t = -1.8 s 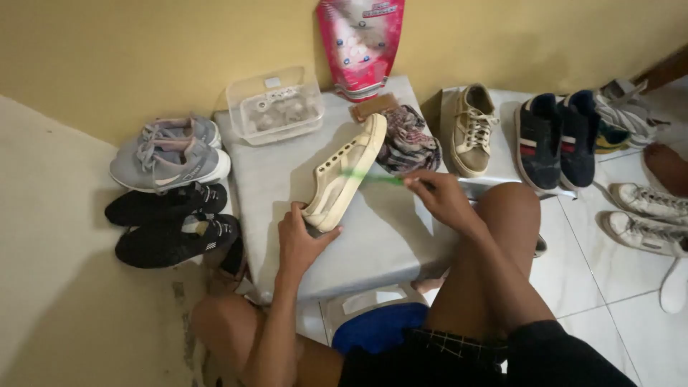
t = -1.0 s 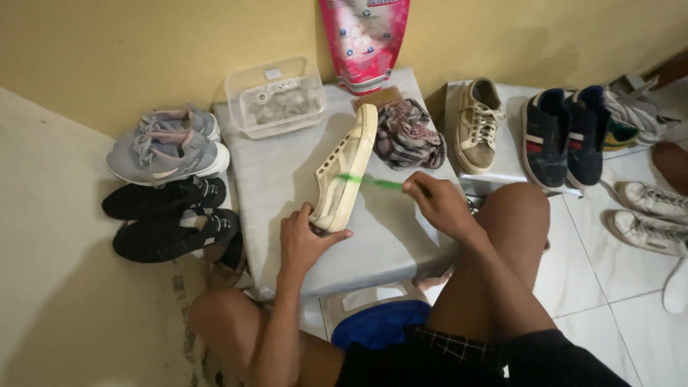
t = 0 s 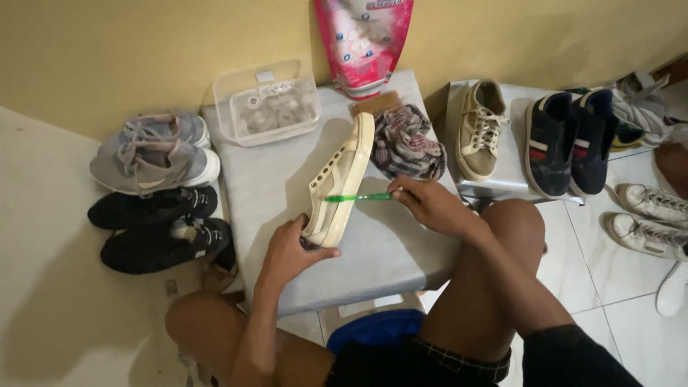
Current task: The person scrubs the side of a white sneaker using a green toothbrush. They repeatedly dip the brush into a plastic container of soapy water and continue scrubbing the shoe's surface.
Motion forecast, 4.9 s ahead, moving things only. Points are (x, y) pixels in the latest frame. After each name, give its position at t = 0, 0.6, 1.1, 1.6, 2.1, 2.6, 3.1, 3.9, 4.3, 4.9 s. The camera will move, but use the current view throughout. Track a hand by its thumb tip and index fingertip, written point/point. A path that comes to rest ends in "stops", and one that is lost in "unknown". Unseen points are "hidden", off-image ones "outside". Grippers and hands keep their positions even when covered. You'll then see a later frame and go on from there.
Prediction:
green toothbrush: (371, 197) (377, 185) (368, 190) (369, 195) (363, 208) (357, 219) (373, 213) (384, 201) (391, 171) (375, 201)
left hand: (342, 254)/(310, 234) (341, 256)/(309, 233) (345, 252)/(321, 214) (343, 257)/(321, 213) (345, 256)/(320, 211) (342, 257)/(319, 211) (344, 256)/(317, 210) (345, 259)/(315, 212) (342, 260)/(314, 216) (336, 264)/(308, 219)
right hand: (393, 196)/(387, 193) (399, 185)/(394, 182) (385, 191)/(375, 187) (382, 192)/(376, 186) (375, 210)/(370, 204) (365, 220)/(360, 215) (382, 215)/(379, 206) (397, 205)/(394, 197) (407, 173)/(398, 168) (391, 204)/(383, 197)

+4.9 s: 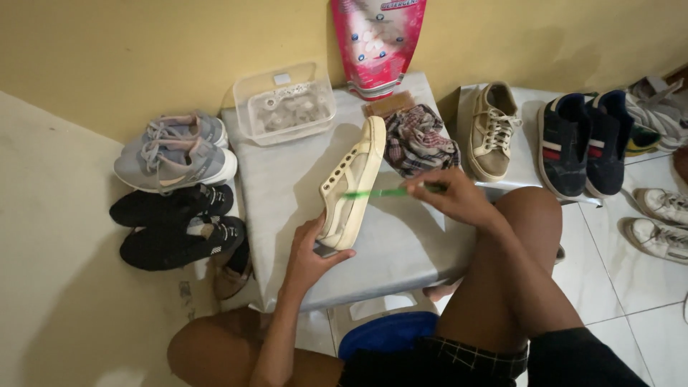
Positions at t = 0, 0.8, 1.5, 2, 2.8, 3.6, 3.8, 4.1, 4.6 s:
green toothbrush: (392, 191) (399, 189) (395, 196) (401, 182) (397, 201) (393, 198) (389, 217) (388, 214) (390, 189)
right hand: (408, 193)/(400, 187) (413, 188)/(406, 181) (412, 196)/(403, 189) (417, 185)/(410, 177) (410, 200)/(401, 193) (409, 199)/(400, 194) (402, 212)/(394, 207) (404, 214)/(393, 207) (408, 193)/(396, 187)

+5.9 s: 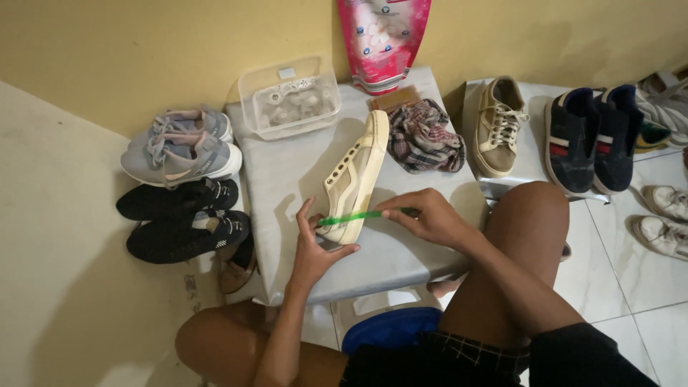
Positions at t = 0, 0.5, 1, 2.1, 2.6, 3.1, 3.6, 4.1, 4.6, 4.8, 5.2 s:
green toothbrush: (369, 215) (372, 210) (381, 211) (380, 196) (382, 188) (377, 182) (382, 183) (388, 206) (385, 200) (386, 206) (389, 182)
left hand: (362, 247)/(309, 194) (360, 248)/(310, 194) (360, 249)/(313, 196) (359, 252)/(329, 208) stops
right hand: (383, 214)/(372, 209) (387, 208)/(377, 204) (392, 212)/(382, 205) (395, 198)/(387, 195) (398, 188)/(391, 183) (392, 181)/(380, 177) (399, 182)/(391, 179) (399, 204)/(392, 201) (398, 195)/(391, 193) (400, 192)/(391, 191) (405, 181)/(396, 178)

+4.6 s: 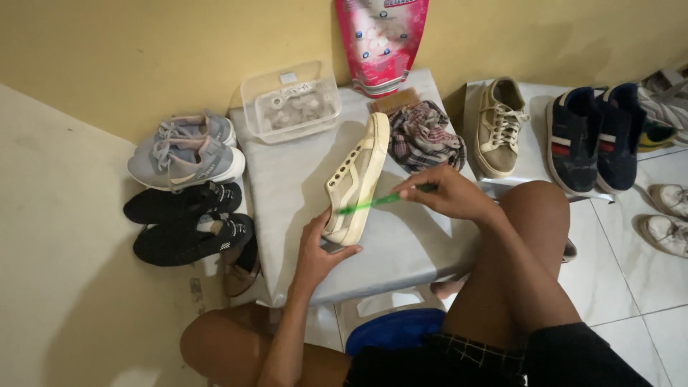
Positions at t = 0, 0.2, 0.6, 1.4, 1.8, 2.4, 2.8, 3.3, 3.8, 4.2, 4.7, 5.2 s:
green toothbrush: (385, 200) (386, 205) (389, 182) (399, 181) (401, 187) (402, 187) (396, 196) (392, 196) (391, 201) (400, 193) (410, 163) (411, 169)
right hand: (398, 194)/(390, 193) (399, 191)/(391, 191) (405, 180)/(396, 178) (416, 182)/(411, 177) (418, 185)/(413, 180) (418, 188)/(412, 183) (412, 198)/(404, 192) (409, 197)/(400, 192) (410, 200)/(401, 195) (418, 191)/(410, 187) (427, 167)/(420, 162) (428, 174)/(420, 166)

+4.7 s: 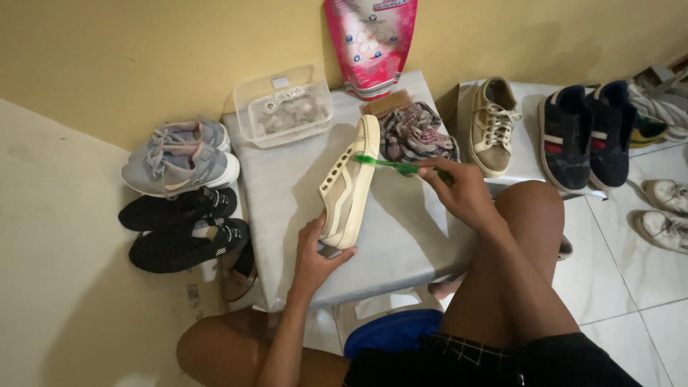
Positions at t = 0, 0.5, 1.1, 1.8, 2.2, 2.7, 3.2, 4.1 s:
green toothbrush: (402, 167) (403, 172) (398, 178) (302, 114) (323, 91) (345, 96) (366, 122) (398, 168)
right hand: (418, 171)/(412, 165) (420, 177)/(412, 169) (413, 185)/(408, 174) (308, 107)/(308, 103) (341, 82)/(341, 81) (361, 97)/(361, 97) (386, 116)/(391, 125) (415, 166)/(407, 159)

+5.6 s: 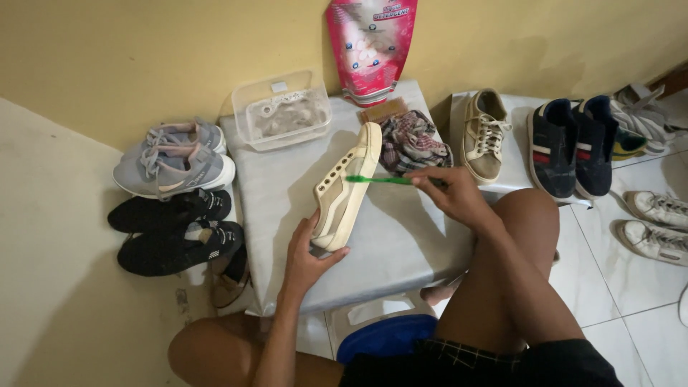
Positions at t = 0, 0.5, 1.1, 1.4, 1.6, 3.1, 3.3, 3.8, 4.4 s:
green toothbrush: (393, 181) (385, 179) (401, 169) (399, 180) (400, 178) (392, 174) (389, 180) (383, 194) (384, 204)
right hand: (412, 181)/(404, 177) (403, 179)/(393, 173) (421, 172)/(411, 167) (422, 179)/(413, 173) (419, 180)/(411, 174) (410, 178)/(401, 171) (407, 183)/(397, 177) (400, 195)/(389, 189) (399, 202)/(391, 196)

